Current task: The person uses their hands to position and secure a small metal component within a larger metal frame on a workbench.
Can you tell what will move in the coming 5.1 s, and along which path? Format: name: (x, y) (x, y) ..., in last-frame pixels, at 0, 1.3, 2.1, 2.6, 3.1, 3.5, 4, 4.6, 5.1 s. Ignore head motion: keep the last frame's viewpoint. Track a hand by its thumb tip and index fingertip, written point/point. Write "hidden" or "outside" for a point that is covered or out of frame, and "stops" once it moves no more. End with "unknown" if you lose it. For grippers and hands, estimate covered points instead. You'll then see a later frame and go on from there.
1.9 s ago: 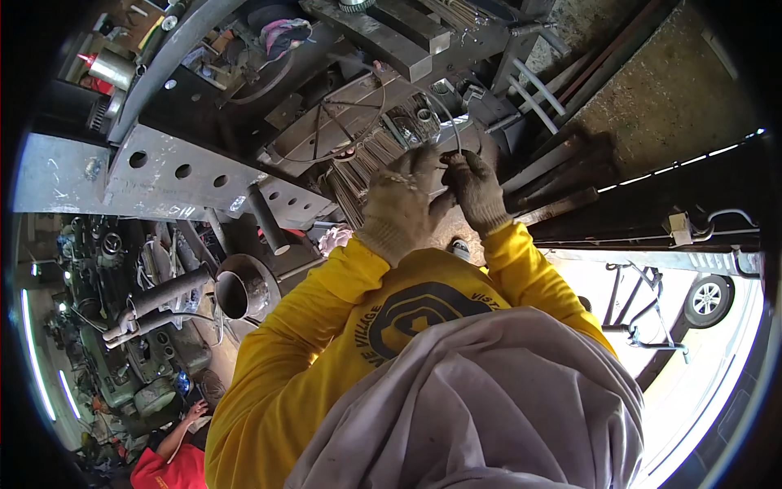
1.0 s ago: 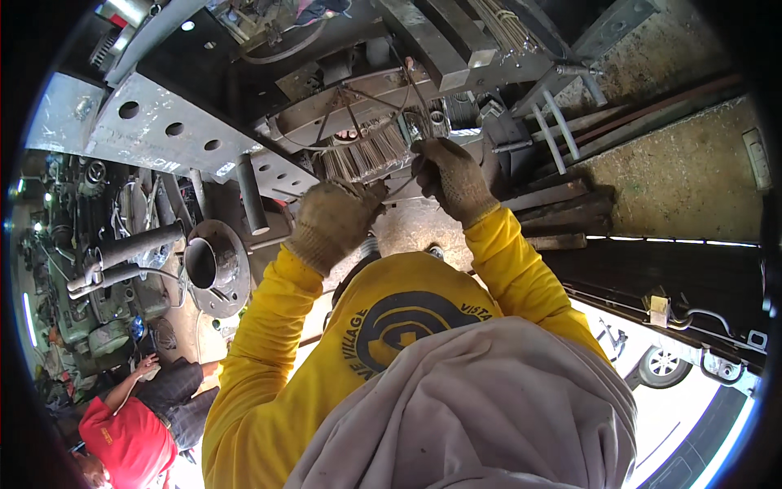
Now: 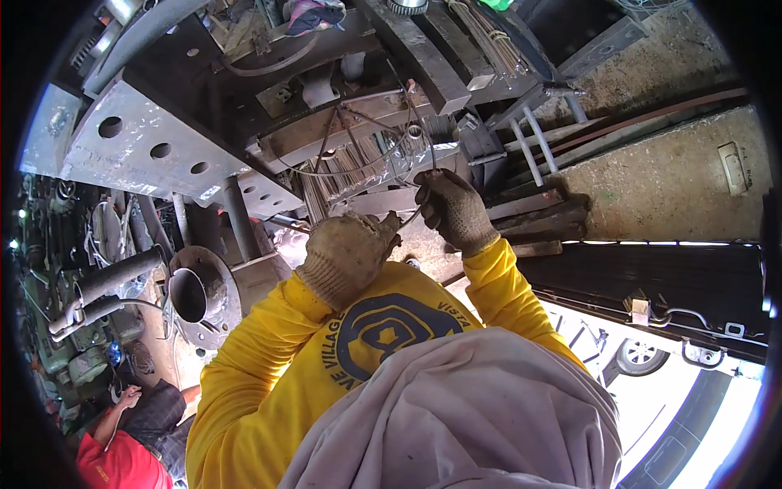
curved thin metal rod: (412, 218) (411, 216) (405, 214) (357, 212) (375, 199) (378, 177) (387, 174) (389, 166) (379, 159)
left hand: (388, 244)/(386, 222) (390, 241)/(386, 220) (374, 239)/(377, 221) (330, 213)/(342, 197) (357, 218)/(360, 197) (352, 198)/(362, 169) (367, 190)/(377, 169) (365, 185)/(380, 166) (354, 170)/(374, 152)
right hand: (436, 172)/(420, 182) (437, 171)/(418, 179) (447, 127)/(391, 133) (429, 133)/(401, 134) (431, 121)/(398, 129) (432, 127)/(390, 134) (426, 136)/(386, 140) (413, 133)/(390, 141) (403, 138)/(384, 141)

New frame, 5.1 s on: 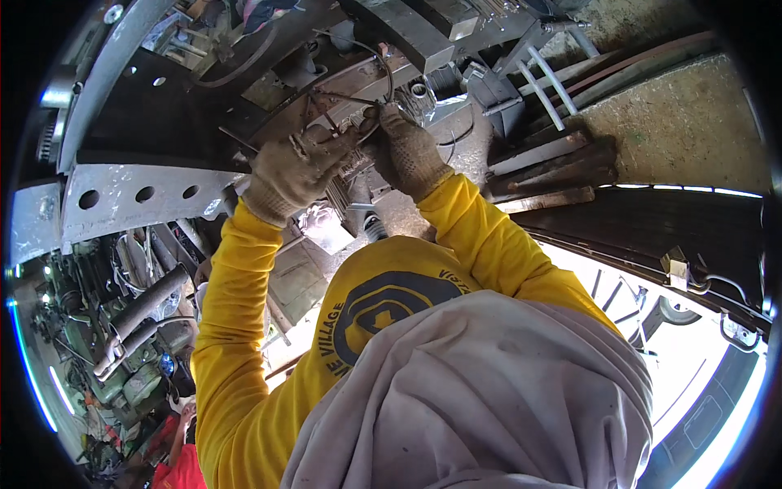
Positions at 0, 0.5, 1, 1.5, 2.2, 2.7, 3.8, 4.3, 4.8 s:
curved thin metal rod: (368, 134) (381, 125) (379, 128) (367, 162) (336, 165) stops
left hand: (341, 153)/(357, 131) (372, 149)/(377, 123) (371, 151)/(382, 128) (338, 181)/(348, 156) (312, 188)/(306, 175) (275, 171)/(296, 154) (282, 170)/(302, 159) (284, 170)/(300, 160) (284, 166)/(296, 154)
right hand: (391, 106)/(372, 113) (368, 137)/(370, 110) (377, 115)/(371, 111) (383, 137)/(374, 141) (376, 132)/(368, 145) (373, 128)/(360, 131) (396, 111)/(376, 123) (395, 116)/(374, 125) (384, 124)/(370, 124)

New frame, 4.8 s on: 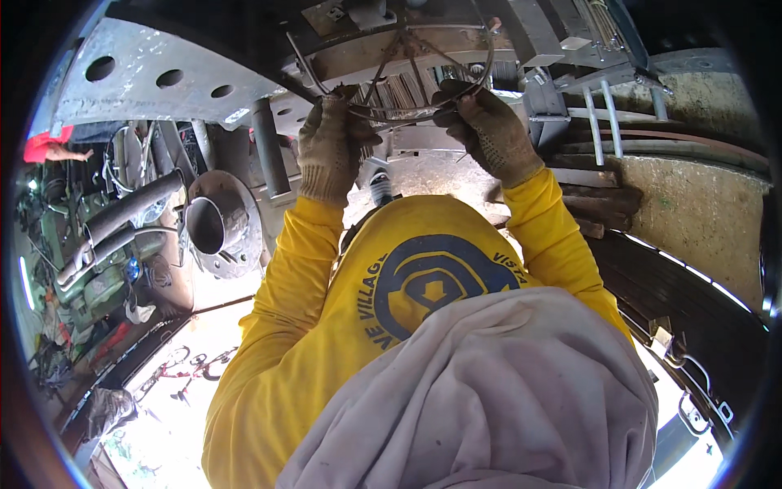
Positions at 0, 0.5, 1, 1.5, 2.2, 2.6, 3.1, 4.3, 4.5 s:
curved thin metal rod: (401, 121) (399, 121) (399, 121) (406, 121) (400, 116) (403, 129) (425, 157) (448, 206) (418, 179)
left hand: (340, 97)/(355, 89) (327, 101)/(354, 87) (314, 99)/(342, 100) (330, 95)/(350, 102) (342, 98)/(349, 105) (337, 106)/(368, 108) (371, 139)/(398, 131) (370, 164)/(401, 143) (346, 137)/(359, 111)
right hand: (466, 96)/(447, 89) (448, 115)/(433, 97) (440, 117)/(431, 109) (439, 122)/(431, 112) (430, 111)/(426, 108) (443, 113)/(438, 100) (458, 159)/(473, 127) (544, 159)/(526, 150) (506, 128)/(485, 123)

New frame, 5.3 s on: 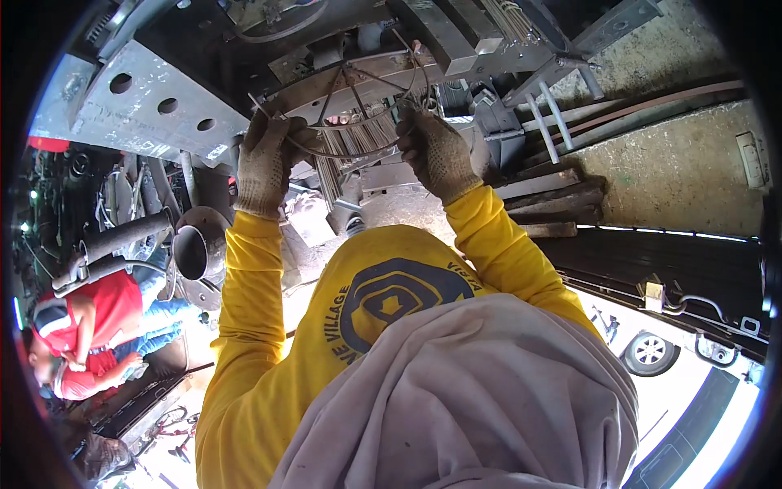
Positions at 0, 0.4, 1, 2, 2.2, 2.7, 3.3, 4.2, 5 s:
curved thin metal rod: (351, 155) (346, 148) (342, 144) (339, 140) (340, 137) (341, 138) (341, 132) (342, 140) (350, 140)
left hand: (281, 118)/(289, 101) (273, 105)/(284, 90) (266, 100)/(276, 87) (262, 94)/(275, 83) (262, 92)/(267, 87) (264, 87)/(275, 72) (263, 71)/(278, 57) (260, 88)/(270, 78) (296, 125)/(298, 122)
right hand: (422, 114)/(407, 114) (415, 112)/(397, 117) (409, 112)/(388, 120) (402, 114)/(390, 118) (405, 110)/(390, 117) (405, 107)/(390, 116) (394, 110)/(384, 115) (397, 116)/(394, 124) (404, 105)/(398, 113)

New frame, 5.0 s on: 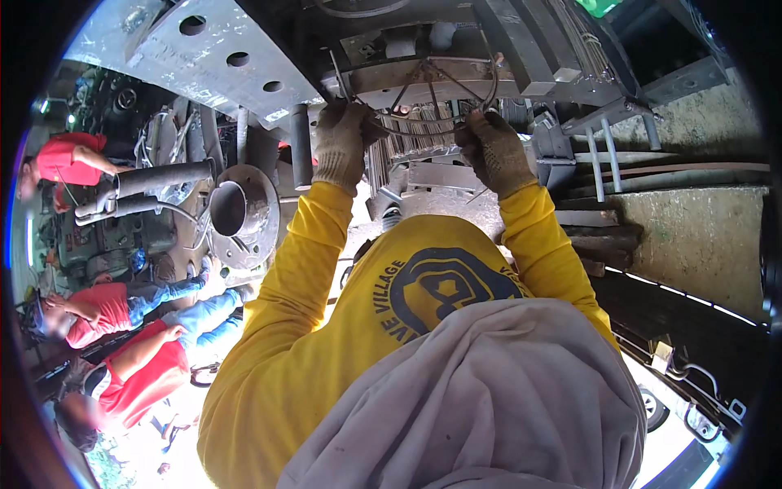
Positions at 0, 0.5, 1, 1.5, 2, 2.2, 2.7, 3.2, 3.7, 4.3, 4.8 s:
left hand: (365, 108)/(367, 104) (411, 139)/(402, 116) (401, 133)/(400, 113) (369, 118)/(388, 105) (392, 133)/(398, 122) (399, 133)/(402, 125) (385, 123)/(397, 116) (377, 118)/(391, 108) (380, 120)/(393, 117) (391, 124)/(402, 130) (387, 123)/(399, 126)
right hand: (475, 113)/(467, 119) (472, 116)/(464, 120) (479, 120)/(458, 113) (477, 119)/(460, 111) (472, 120)/(456, 127) (478, 116)/(463, 124) (480, 114)/(464, 121) (460, 128)/(447, 118) (456, 128)/(445, 136) (474, 118)/(460, 135) (472, 122)/(457, 135)

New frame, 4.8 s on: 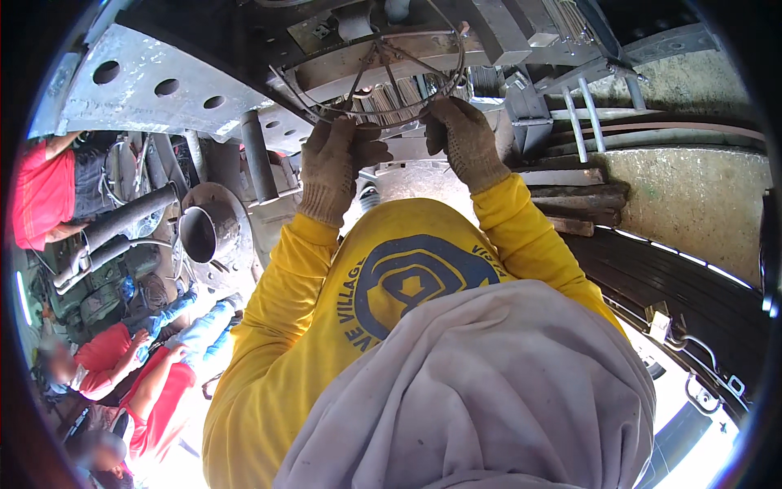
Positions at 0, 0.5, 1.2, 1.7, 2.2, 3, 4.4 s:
left hand: (344, 117)/(359, 117) (341, 116)/(356, 113) (344, 116)/(358, 117) (333, 113)/(352, 105) (340, 117)/(354, 112) (323, 107)/(343, 96) (360, 114)/(361, 109)
right hand: (439, 102)/(424, 118) (431, 104)/(422, 111) (438, 102)/(420, 109) (436, 101)/(418, 100) (433, 101)/(418, 115) (437, 98)/(422, 93) (436, 100)/(425, 100)

